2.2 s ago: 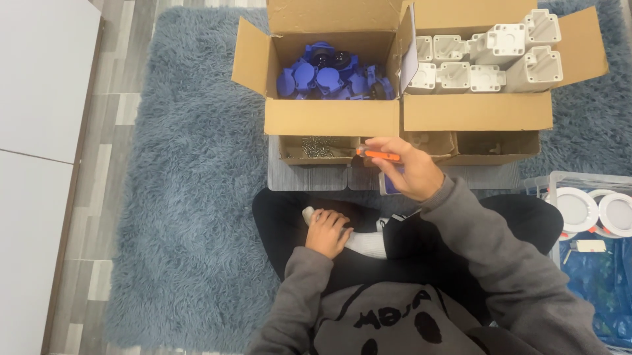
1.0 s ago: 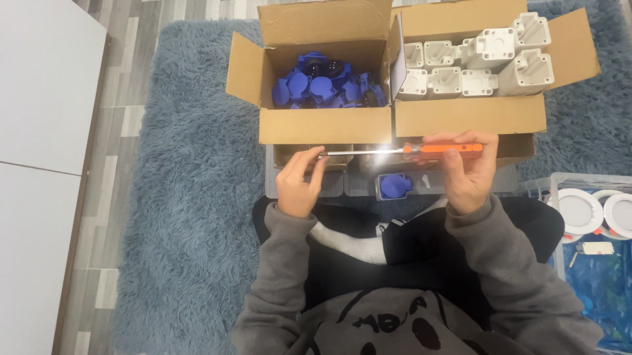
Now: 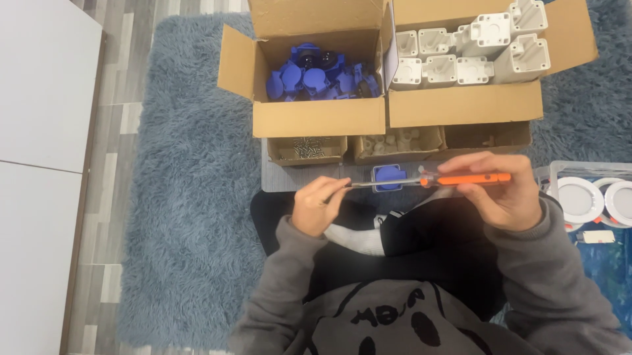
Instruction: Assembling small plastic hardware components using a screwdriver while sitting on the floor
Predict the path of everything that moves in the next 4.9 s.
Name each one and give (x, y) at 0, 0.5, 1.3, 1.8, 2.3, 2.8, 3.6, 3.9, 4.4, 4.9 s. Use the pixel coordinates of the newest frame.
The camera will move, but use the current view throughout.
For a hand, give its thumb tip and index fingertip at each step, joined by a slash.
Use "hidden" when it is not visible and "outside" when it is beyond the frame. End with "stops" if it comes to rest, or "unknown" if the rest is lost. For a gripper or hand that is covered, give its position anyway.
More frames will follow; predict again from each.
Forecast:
orange-handled screwdriver: (429, 180) (453, 157) (438, 129) (423, 130) (420, 136) (424, 141) (416, 139) (416, 135) (411, 149) (411, 149)
small metal screw: (348, 185) (381, 184) (394, 162) (392, 162) (390, 163) (395, 163) hidden hidden hidden hidden
left hand: (346, 189)/(349, 179) (378, 192)/(378, 180) (399, 189)/(391, 178) stops
right hand: (461, 190)/(484, 170) (469, 143)/(513, 108) (446, 111)/(474, 79) (425, 125)/(444, 89) (422, 135)/(439, 93) (425, 139)/(446, 100) (404, 139)/(420, 97) (391, 133)/(419, 80) (423, 159)/(411, 117) (390, 140)/(399, 114)

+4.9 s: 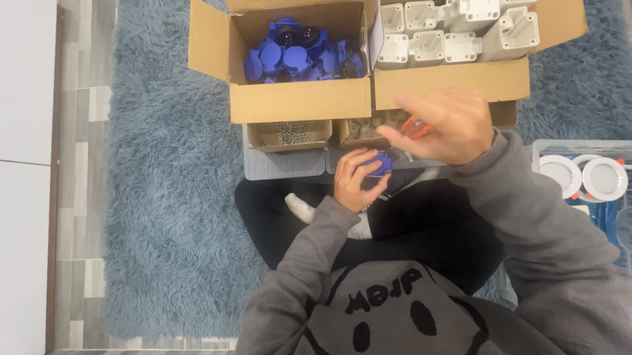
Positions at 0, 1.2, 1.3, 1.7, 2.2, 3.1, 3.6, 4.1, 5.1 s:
right hand: (384, 122)/(395, 94) (428, 134)/(400, 95) (424, 140)/(398, 98) (388, 131)/(401, 98) (433, 143)/(400, 94) (431, 132)/(395, 87) (386, 129)/(395, 101) (433, 142)/(393, 98) (416, 142)/(388, 111)

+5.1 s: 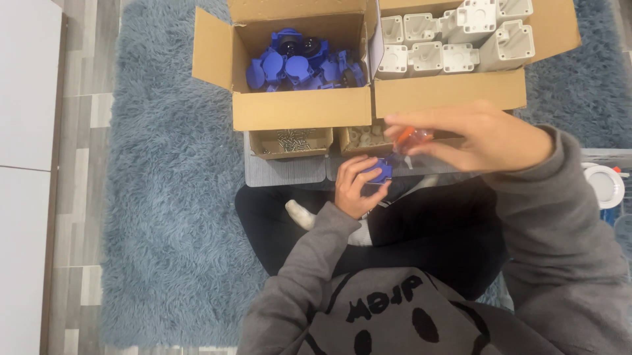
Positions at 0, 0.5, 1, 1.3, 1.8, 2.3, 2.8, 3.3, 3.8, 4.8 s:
right hand: (415, 149)/(388, 120) (382, 134)/(395, 106) (418, 152)/(397, 119) (390, 129)/(405, 110) (425, 151)/(396, 109) (387, 132)/(397, 105) (427, 143)/(403, 118) (390, 135)/(400, 106) (411, 155)/(400, 120) (399, 139)/(397, 116)

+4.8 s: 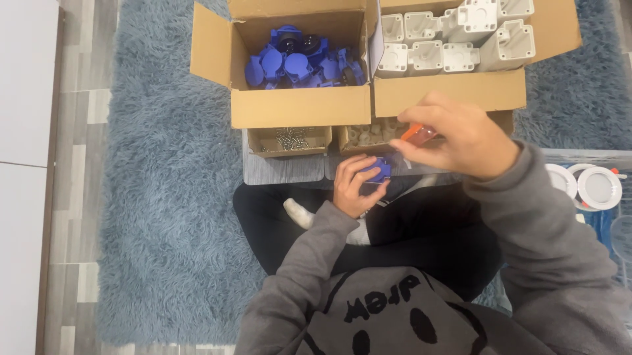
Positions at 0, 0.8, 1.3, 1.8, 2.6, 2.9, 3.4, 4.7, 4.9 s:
orange-handled screwdriver: (408, 137) (408, 139) (413, 148) (391, 146) (348, 138) (350, 139) (388, 150) (436, 194) (437, 198)
socket with blue lid: (376, 170) (376, 170) (377, 171) (378, 175) (378, 182) (379, 184) (377, 175) stops
small metal screw: hidden hidden hidden hidden hidden hidden (318, 131) (346, 200) (351, 204)
left hand: (387, 178)/(380, 169) (387, 178)/(381, 168) (388, 181)/(379, 171) (391, 184)/(383, 173) (396, 183)/(386, 176) (397, 184)/(386, 174) (387, 196)/(371, 174) (343, 206)/(346, 198) (347, 208)/(351, 203)
right hand: (399, 138)/(397, 115) (400, 148)/(405, 114) (409, 151)/(417, 111) (418, 158)/(449, 141) (347, 149)/(361, 144) (348, 149)/(362, 142) (395, 159)/(423, 151) (473, 199)/(495, 185) (469, 205)/(493, 188)

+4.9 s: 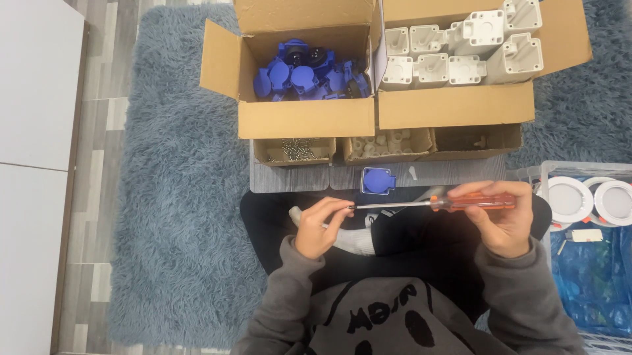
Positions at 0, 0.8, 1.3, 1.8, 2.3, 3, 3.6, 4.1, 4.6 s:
orange-handled screwdriver: (436, 202) (470, 181) (435, 175) (413, 178) (416, 181) (412, 178) (407, 182) (406, 186) (403, 181)
small metal screw: (352, 207) (384, 194) hidden hidden hidden hidden hidden hidden hidden
left hand: (348, 211)/(352, 206) (390, 207)/(378, 174) (390, 191)/(381, 173) stops
right hand: (467, 210)/(492, 194) (513, 183)/(572, 161) (449, 177)/(484, 146) (420, 190)/(434, 151) (421, 183)/(418, 151) (395, 180)/(416, 155) (409, 190)/(413, 155) (429, 200)/(400, 168) (406, 191)/(412, 154)

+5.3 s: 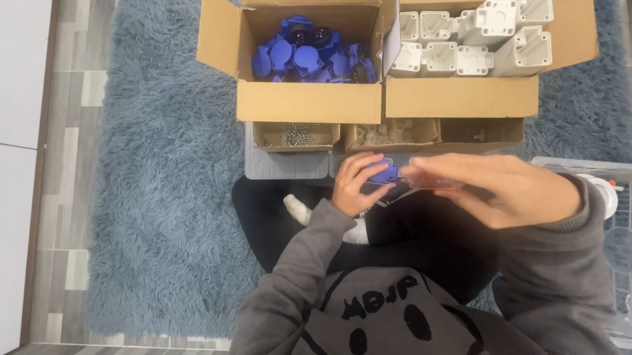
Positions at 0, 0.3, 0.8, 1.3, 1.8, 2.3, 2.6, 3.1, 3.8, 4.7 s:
right hand: (448, 197)/(418, 160) (417, 186)/(423, 152) (437, 195)/(412, 157) (409, 189)/(422, 155) (448, 193)/(410, 160) (399, 172)/(422, 158) (435, 192)/(407, 165) (403, 166)/(412, 143) (414, 190)/(416, 156) (431, 202)/(415, 173)

